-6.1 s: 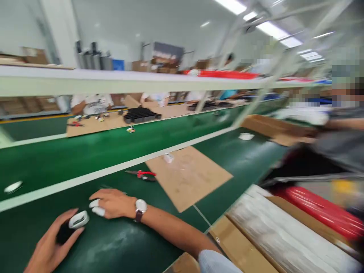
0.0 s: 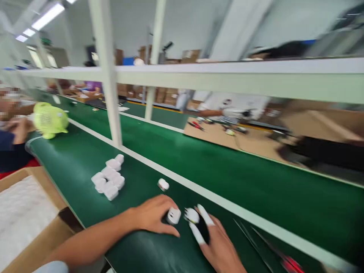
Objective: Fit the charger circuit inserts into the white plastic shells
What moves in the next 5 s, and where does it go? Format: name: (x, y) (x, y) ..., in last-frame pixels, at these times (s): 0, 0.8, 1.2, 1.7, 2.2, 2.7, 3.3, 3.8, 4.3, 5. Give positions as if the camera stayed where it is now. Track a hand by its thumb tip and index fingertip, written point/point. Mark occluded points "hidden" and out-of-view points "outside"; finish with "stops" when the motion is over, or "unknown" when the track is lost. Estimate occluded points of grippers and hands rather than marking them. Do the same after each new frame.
white plastic charger shell: (173, 216) (180, 222) (181, 224) (186, 230) (189, 232) (186, 230) (187, 230) (189, 234) (188, 233) (188, 239)
charger circuit insert with white cap: (192, 215) (194, 230) (194, 230) (191, 233) (191, 232) (188, 231) hidden hidden hidden hidden
metal tweezers: (253, 244) (253, 244) (253, 244) (253, 244) (253, 244) (253, 244) (253, 244) (241, 239) (228, 240) (200, 238)
left hand: (184, 250)/(184, 218) (179, 228)/(188, 205) (180, 230)/(191, 207) (180, 236)/(188, 208) (180, 235)/(188, 211) (179, 234)/(187, 212) (179, 233)/(188, 214) (185, 240)/(194, 234) (183, 239)/(190, 232) (187, 252)/(194, 233)
right hand: (200, 227)/(198, 209) (200, 240)/(199, 217) (198, 242)/(199, 215) (193, 242)/(192, 229) (193, 238)/(187, 222) (193, 242)/(186, 225) (193, 240)/(185, 225) (249, 247)/(236, 238) (242, 256)/(227, 242) (226, 271)/(212, 264)

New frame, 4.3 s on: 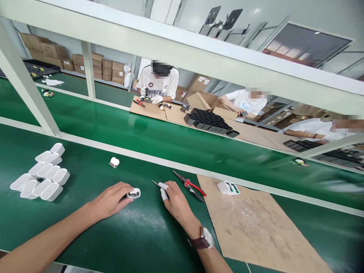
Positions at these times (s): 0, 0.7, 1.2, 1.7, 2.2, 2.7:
metal tweezers: (158, 184) (141, 193) (142, 192) (143, 193) (142, 194) (143, 199)
left hand: (130, 199)/(135, 192) (133, 207)/(138, 191) (132, 206)/(137, 187) (131, 202)/(137, 185) (131, 201)/(137, 187) (132, 208)/(138, 188)
right hand: (165, 189)/(158, 185) (156, 204)/(149, 205) (160, 205)/(150, 207) (155, 200)/(150, 205) (149, 196)/(146, 202) (155, 204)/(150, 210)

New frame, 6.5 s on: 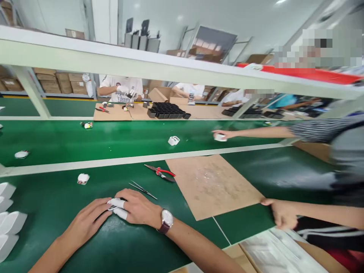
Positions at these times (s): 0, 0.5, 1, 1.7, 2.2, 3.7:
left hand: (108, 213)/(113, 206) (109, 211)/(110, 198) (111, 212)/(120, 203) (107, 193)/(112, 192) (113, 201)/(117, 200) (110, 200)/(115, 200)
right hand: (115, 212)/(112, 203) (116, 214)/(112, 199) (142, 187)/(135, 185) (117, 209)/(116, 188) (118, 208)/(114, 196) (113, 208)/(111, 192)

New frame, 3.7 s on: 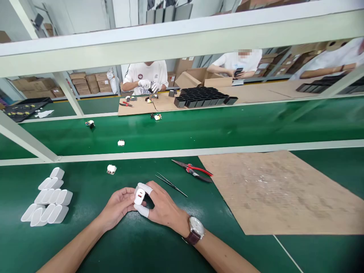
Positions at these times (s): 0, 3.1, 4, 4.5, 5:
white plastic charger shell: (139, 196) (147, 142) stops
charger circuit insert with white cap: (121, 143) (135, 176) (148, 174) (127, 182) (131, 176)
right hand: (139, 202)/(137, 186) (145, 182)/(138, 172) (147, 182)/(149, 179) (140, 192)/(133, 179) (143, 186)/(137, 175)

